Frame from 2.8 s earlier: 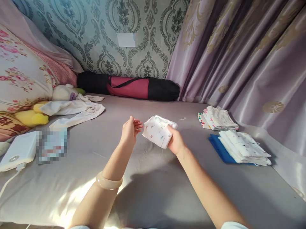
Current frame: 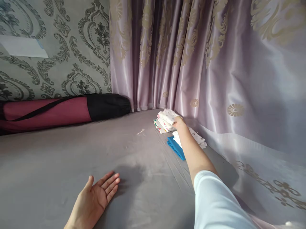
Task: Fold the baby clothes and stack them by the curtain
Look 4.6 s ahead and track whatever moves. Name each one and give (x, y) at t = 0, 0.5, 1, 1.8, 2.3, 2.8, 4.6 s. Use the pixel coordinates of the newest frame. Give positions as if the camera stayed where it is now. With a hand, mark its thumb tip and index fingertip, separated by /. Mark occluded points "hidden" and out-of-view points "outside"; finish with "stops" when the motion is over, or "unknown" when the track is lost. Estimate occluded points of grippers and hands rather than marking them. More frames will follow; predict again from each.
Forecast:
folded white baby garment with small prints: (167, 124) (166, 118) stops
white long-sleeved baby shirt: outside outside outside outside outside outside (36, 218)
left hand: (101, 177)/(111, 171) (104, 176)/(113, 170) (105, 176)/(114, 171) (111, 172)/(113, 170) (21, 181)/(32, 173) outside outside/(10, 209)

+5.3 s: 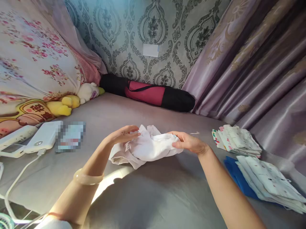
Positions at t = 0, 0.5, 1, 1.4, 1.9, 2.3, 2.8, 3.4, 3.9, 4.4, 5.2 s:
white long-sleeved baby shirt: (146, 146) (161, 139) (181, 107) (180, 103) (171, 109) (171, 105) (177, 112) (179, 115) (186, 111) (191, 112) (188, 108)
left hand: (140, 135)/(140, 131) (148, 125)/(146, 126) (159, 72)/(159, 73) (159, 77)/(156, 79) (160, 89)/(158, 89) (166, 93)/(165, 93) (164, 86)/(159, 87) (167, 85)/(164, 86) (171, 78)/(166, 79) (171, 75)/(165, 75) (161, 68)/(159, 68)
right hand: (172, 144)/(163, 137) (198, 142)/(194, 140) (222, 90)/(217, 91) (219, 103)/(208, 104) (199, 108)/(198, 109) (202, 103)/(200, 107) (211, 103)/(208, 105) (220, 104)/(211, 104) (226, 100)/(217, 101) (226, 97)/(220, 97) (224, 86)/(221, 89)

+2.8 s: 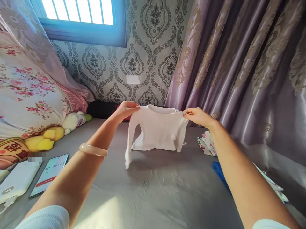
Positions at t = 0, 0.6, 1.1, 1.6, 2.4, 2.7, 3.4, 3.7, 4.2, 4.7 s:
white long-sleeved baby shirt: (157, 128) (156, 132) (160, 128) (162, 128) (161, 125) (160, 127) (153, 163) (148, 172) (148, 174) (147, 169)
left hand: (142, 109)/(140, 109) (142, 109)/(142, 110) (144, 104)/(142, 104) (145, 101)/(142, 101) (138, 97)/(136, 96) (134, 94)/(134, 92) (126, 109)/(127, 105) (134, 136)/(134, 137) (135, 140)/(134, 141) (136, 137)/(135, 138)
right hand: (182, 116)/(181, 118) (183, 118)/(180, 118) (185, 115)/(183, 115) (185, 113)/(184, 112) (185, 104)/(184, 106) (194, 101)/(191, 101) (190, 118)/(188, 115) (171, 141)/(171, 141) (167, 144)/(168, 144) (167, 142)/(169, 142)

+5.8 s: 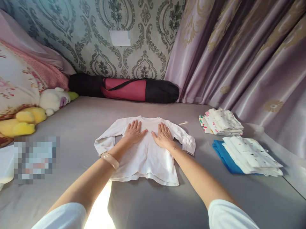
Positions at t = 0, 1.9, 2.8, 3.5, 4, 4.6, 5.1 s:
left hand: (146, 130)/(140, 122) (120, 150)/(111, 157) (113, 164)/(114, 162) (164, 163)/(165, 166) (179, 173)/(173, 155) (114, 155)/(115, 156) (109, 163)/(107, 169)
right hand: (152, 132)/(160, 124) (172, 154)/(180, 163) (173, 172)/(173, 168) (178, 142)/(172, 139) (178, 137)/(173, 137) (165, 128)/(163, 131) (110, 135)/(111, 134)

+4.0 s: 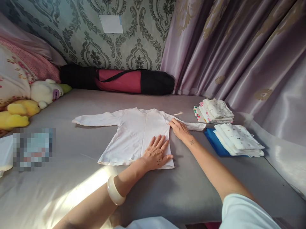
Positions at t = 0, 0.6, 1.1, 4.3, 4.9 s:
white long-sleeved baby shirt: (140, 135) (140, 135) (137, 134) (135, 138) (144, 139)
left hand: (172, 156)/(168, 141) (110, 142)/(111, 144) (106, 150)/(104, 155) (79, 100)/(81, 95) (137, 103)/(140, 99)
right hand: (172, 125)/(168, 126) (159, 117)/(158, 120) (106, 126)/(107, 124) (131, 104)/(132, 103) (167, 119)/(164, 119)

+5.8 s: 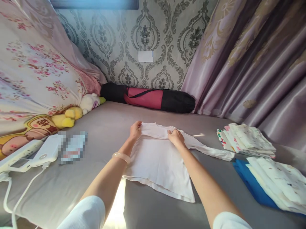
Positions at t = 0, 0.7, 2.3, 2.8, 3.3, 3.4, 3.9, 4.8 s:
white long-sleeved baby shirt: (159, 159) (158, 160) (155, 156) (157, 160) (153, 157) (156, 157) (156, 157) (160, 145)
left hand: (139, 130)/(143, 123) (145, 129)/(147, 127) (192, 144)/(188, 137) (181, 136)/(181, 132) (129, 146)/(129, 144) (125, 154)/(125, 153) (125, 168)/(123, 162) (135, 141)/(134, 143)
right hand: (169, 132)/(171, 133) (174, 132)/(171, 130) (234, 134)/(234, 135) (186, 111)/(188, 117) (152, 118)/(152, 123) (159, 124)/(160, 123) (179, 142)/(176, 135) (192, 158)/(188, 157)

